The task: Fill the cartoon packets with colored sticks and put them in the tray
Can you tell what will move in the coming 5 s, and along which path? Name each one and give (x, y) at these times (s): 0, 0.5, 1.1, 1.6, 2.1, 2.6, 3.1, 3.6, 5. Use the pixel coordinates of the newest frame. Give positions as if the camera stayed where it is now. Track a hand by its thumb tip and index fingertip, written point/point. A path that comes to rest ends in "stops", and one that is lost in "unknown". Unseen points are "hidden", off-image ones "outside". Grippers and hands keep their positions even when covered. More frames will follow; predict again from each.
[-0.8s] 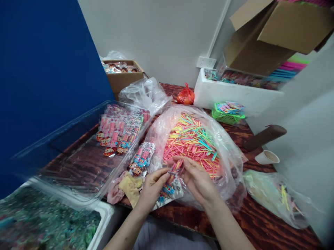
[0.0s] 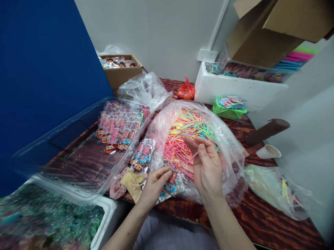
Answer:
cartoon packet with pink sticks: (171, 181) (168, 180) (167, 181) (143, 155) (145, 154) (145, 156) (146, 151) (145, 152) (144, 154)
single pink stick: (196, 154) (177, 163) (168, 167) hidden hidden hidden hidden hidden hidden
left hand: (172, 172)/(173, 168) (170, 172)/(171, 166) (169, 173)/(171, 169) (146, 158)/(149, 157) (147, 159)/(150, 154) (148, 159)/(151, 157) (148, 149)/(149, 147) (151, 156)/(148, 148) (183, 166)/(182, 154)
right hand: (198, 144)/(196, 142) (184, 154)/(186, 156) (171, 165)/(170, 171) (156, 142)/(150, 142) (153, 141)/(147, 140) (152, 144)/(147, 143) (186, 161)/(181, 160) (197, 164)/(194, 162) (191, 172)/(189, 175)

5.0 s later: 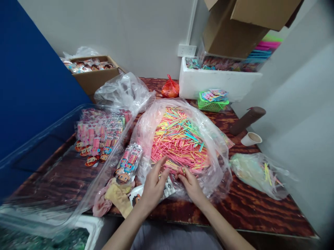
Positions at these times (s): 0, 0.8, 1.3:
small bunch of pink sticks: (175, 172) (184, 161) (178, 179)
left hand: (168, 170)/(167, 156) (160, 187)/(159, 180) (155, 178)/(155, 182)
right hand: (179, 174)/(177, 176) (185, 161)/(182, 163) (178, 180)/(173, 183)

